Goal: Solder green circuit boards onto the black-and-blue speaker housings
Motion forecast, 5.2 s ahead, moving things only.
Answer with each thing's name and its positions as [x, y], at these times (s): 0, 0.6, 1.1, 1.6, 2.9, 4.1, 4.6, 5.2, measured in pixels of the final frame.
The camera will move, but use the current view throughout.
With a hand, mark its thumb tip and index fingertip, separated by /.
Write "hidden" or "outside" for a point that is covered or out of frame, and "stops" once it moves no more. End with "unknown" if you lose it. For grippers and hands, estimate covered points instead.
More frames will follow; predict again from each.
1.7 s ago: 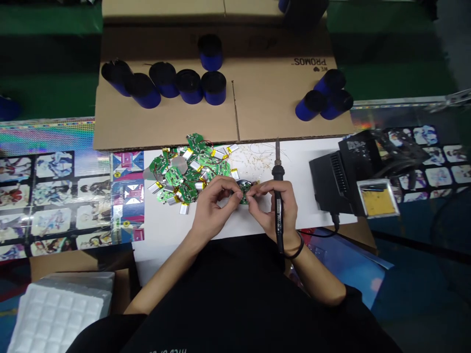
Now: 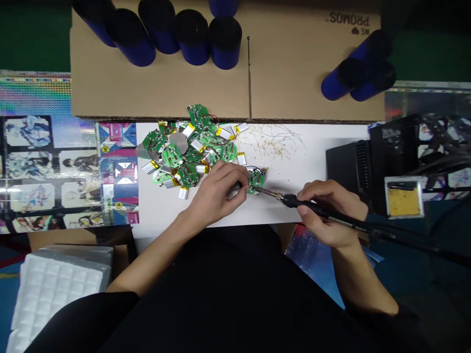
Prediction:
black soldering iron: [291, 201] [291, 200] [320, 200] [290, 172] [286, 219] [318, 219] [305, 184] [301, 180]
black-and-blue speaker housing: [252, 178] [252, 179] [253, 178] [254, 179] [255, 177] [255, 177] [252, 176] [127, 110]
green circuit board with battery: [256, 180] [256, 181] [256, 182] [257, 183] [260, 179] [260, 179] [261, 178] [134, 102]
left hand: [246, 184]/[247, 189] [246, 184]/[247, 189] [247, 184]/[248, 189] [248, 187]/[249, 189] [252, 184]/[248, 185] [250, 184]/[251, 184] [253, 192]/[249, 184] unknown
right hand: [294, 205]/[300, 201] [294, 204]/[300, 201] [328, 200]/[335, 198] [256, 200]/[266, 183] [287, 227]/[291, 221] [321, 228]/[330, 220] [307, 192]/[309, 185] [303, 190]/[304, 182]

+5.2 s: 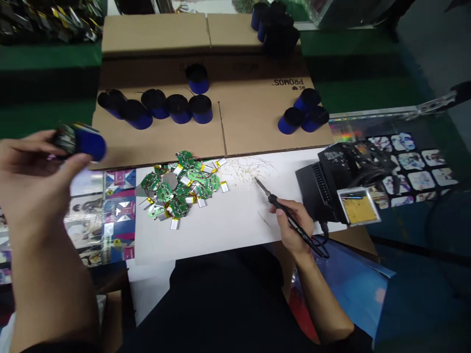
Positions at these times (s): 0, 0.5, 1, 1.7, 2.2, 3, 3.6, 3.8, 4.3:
black soldering iron: [274, 200] [243, 177] [256, 178] [258, 176] [222, 182] [273, 194] [255, 207] [258, 206] [251, 198]
black-and-blue speaker housing: [129, 164] [35, 129] [6, 128] stops
black-and-blue speaker housing: [136, 114] [136, 114] [136, 114] [136, 114] [140, 115] [226, 210] [222, 211] stops
green circuit board with battery: [132, 156] [46, 118] [18, 121] stops
green circuit board with battery: [211, 183] [211, 183] [211, 183] [211, 183] [208, 200] [237, 205] [227, 213] [226, 217] [220, 214]
right hand: [277, 209]/[277, 201] [228, 199]/[225, 191] [242, 196]/[234, 190] [245, 196]/[238, 191] [212, 203]/[211, 202] [251, 214]/[257, 207] [240, 224]/[235, 225] [241, 224]/[238, 226] [230, 222]/[234, 218]

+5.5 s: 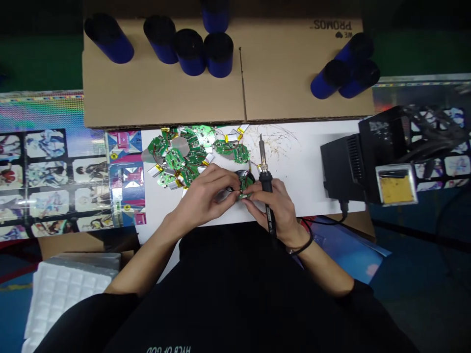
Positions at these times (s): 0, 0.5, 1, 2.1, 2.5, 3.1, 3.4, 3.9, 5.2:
black soldering iron: [266, 179] [293, 194] [276, 201] [269, 172] [266, 169] [303, 185] [282, 221] [277, 218] [303, 161]
right hand: [245, 201]/[246, 198] [297, 200]/[300, 188] [280, 202]/[281, 196] [246, 201]/[249, 187] [248, 198]/[250, 184] [311, 214]/[310, 190] [289, 232]/[286, 225] [283, 228]/[280, 221] [273, 178]/[272, 170]

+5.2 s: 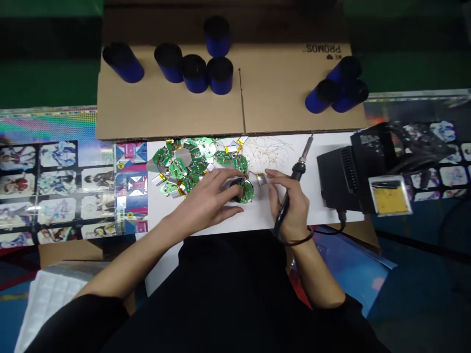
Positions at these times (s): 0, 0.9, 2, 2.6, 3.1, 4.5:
black soldering iron: [298, 172] [302, 163] [313, 165] [277, 164] [274, 184] [272, 175]
black-and-blue speaker housing: [238, 189] [49, 62] [29, 67] stops
black-and-blue speaker housing: [195, 74] [195, 74] [238, 193] [243, 191] stops
green circuit board with battery: [247, 191] [15, 24] outside stops
green circuit board with battery: [241, 164] [252, 177] [261, 196] [246, 198] stops
left hand: [242, 206]/[240, 198] [79, 53]/[37, 60] [238, 206]/[248, 185] [234, 198]/[240, 198] [240, 193]/[237, 194] [241, 200]/[240, 202]
right hand: [270, 188]/[269, 180] [268, 182]/[273, 179] [278, 196]/[291, 190] [260, 191]/[257, 184] [246, 210]/[251, 202] [249, 205]/[255, 198]

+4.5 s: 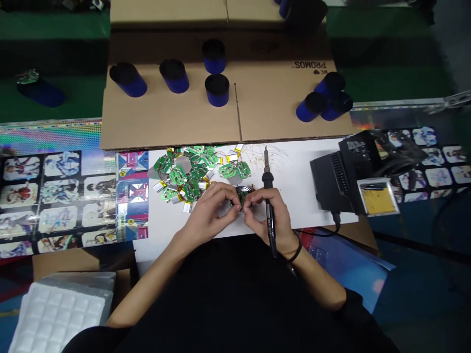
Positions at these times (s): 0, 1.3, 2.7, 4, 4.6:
black soldering iron: [268, 180] [270, 216] [276, 188] [278, 226] [276, 226]
left hand: [239, 204]/[238, 207] [235, 202]/[236, 208] [238, 205]/[239, 206] [245, 196]/[241, 200] [245, 196]/[242, 200]
right hand: [247, 209]/[252, 202] [276, 220]/[275, 216] [244, 214]/[250, 202] [282, 232]/[281, 226] [281, 234]/[280, 228]

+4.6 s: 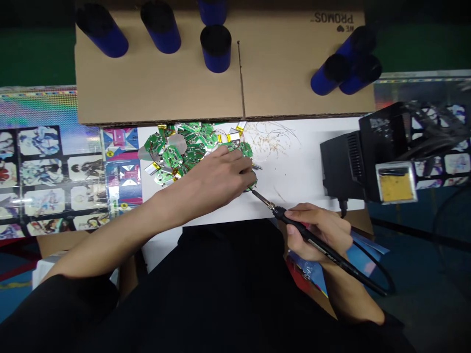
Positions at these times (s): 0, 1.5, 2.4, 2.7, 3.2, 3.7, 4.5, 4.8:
black soldering iron: [280, 213] [322, 197] [283, 163] [284, 162] [293, 159] [265, 141] [331, 146] [313, 161]
black-and-blue speaker housing: [247, 178] [242, 177] outside hidden hidden hidden hidden hidden
black-and-blue speaker housing: [216, 48] [216, 48] [216, 48] [216, 48] [216, 46] [207, 146] [238, 183] [242, 177]
green circuit board with battery: [251, 180] [250, 179] outside hidden hidden hidden hidden hidden
green circuit board with battery: [228, 151] [228, 151] [228, 151] [228, 151] [228, 151] [235, 150] [247, 161] [265, 160]
left hand: [247, 180]/[243, 184] [248, 192]/[244, 185] outside/[11, 6] [101, 3]/outside [223, 76]/[212, 51] [205, 167]/[189, 151] [242, 192]/[242, 173] [267, 171]/[259, 156]
right hand: [286, 221]/[285, 215] [323, 207]/[337, 199] [283, 175]/[286, 164] [283, 175]/[285, 165] [296, 171]/[297, 161] [243, 166]/[243, 157] [286, 169]/[303, 164] [272, 183]/[283, 182]

